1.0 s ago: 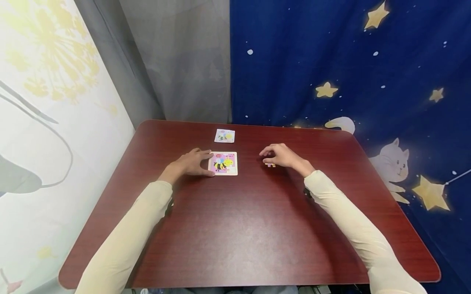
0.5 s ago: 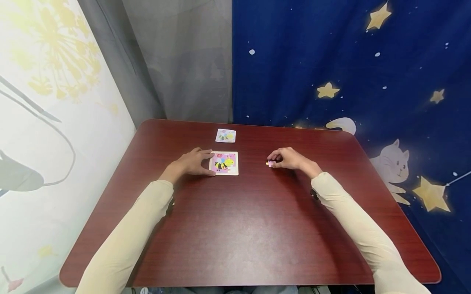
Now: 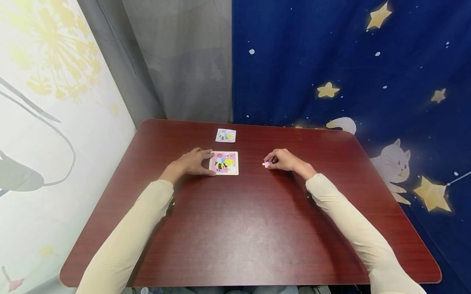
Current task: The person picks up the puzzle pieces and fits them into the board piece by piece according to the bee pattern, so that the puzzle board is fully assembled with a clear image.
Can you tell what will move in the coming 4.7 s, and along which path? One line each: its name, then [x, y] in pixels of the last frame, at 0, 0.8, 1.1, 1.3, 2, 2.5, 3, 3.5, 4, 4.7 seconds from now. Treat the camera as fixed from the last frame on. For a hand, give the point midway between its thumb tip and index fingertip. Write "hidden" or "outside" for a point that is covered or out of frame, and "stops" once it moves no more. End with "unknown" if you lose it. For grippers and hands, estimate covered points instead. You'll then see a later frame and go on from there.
small pink puzzle piece: [267, 164] [254, 166] [249, 165] [248, 165] [249, 168] [245, 167] [239, 168] [233, 170] stops
right hand: [262, 165] [249, 166] [245, 164] [243, 165] [244, 168] [240, 168] [233, 168] [228, 170] stops

